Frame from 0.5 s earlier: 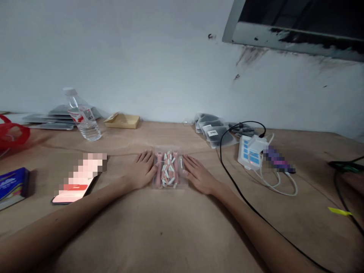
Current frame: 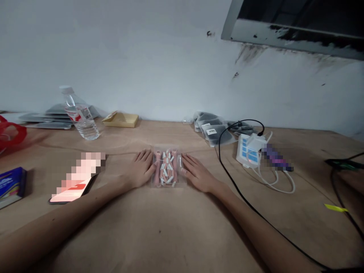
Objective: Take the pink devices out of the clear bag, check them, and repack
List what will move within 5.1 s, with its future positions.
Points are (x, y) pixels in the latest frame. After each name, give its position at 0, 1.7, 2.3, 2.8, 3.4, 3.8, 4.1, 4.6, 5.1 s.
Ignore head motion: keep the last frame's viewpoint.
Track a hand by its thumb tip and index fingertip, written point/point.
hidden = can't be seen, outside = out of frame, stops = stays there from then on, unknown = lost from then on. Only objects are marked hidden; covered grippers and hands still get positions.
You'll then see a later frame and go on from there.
left hand: (154, 163)/(154, 154) (154, 160)/(156, 152) (164, 178)/(162, 155) (164, 177)/(163, 154) (165, 178)/(164, 155) (168, 184)/(169, 159) (168, 185)/(170, 160) (162, 174)/(162, 154) (163, 180)/(165, 156)
right hand: (181, 171)/(179, 157) (185, 162)/(184, 158) (179, 172)/(176, 158) (181, 170)/(176, 158) (180, 171)/(177, 165) (180, 170)/(174, 169) (183, 169)/(176, 170) (192, 160)/(188, 157) (182, 167)/(178, 157)

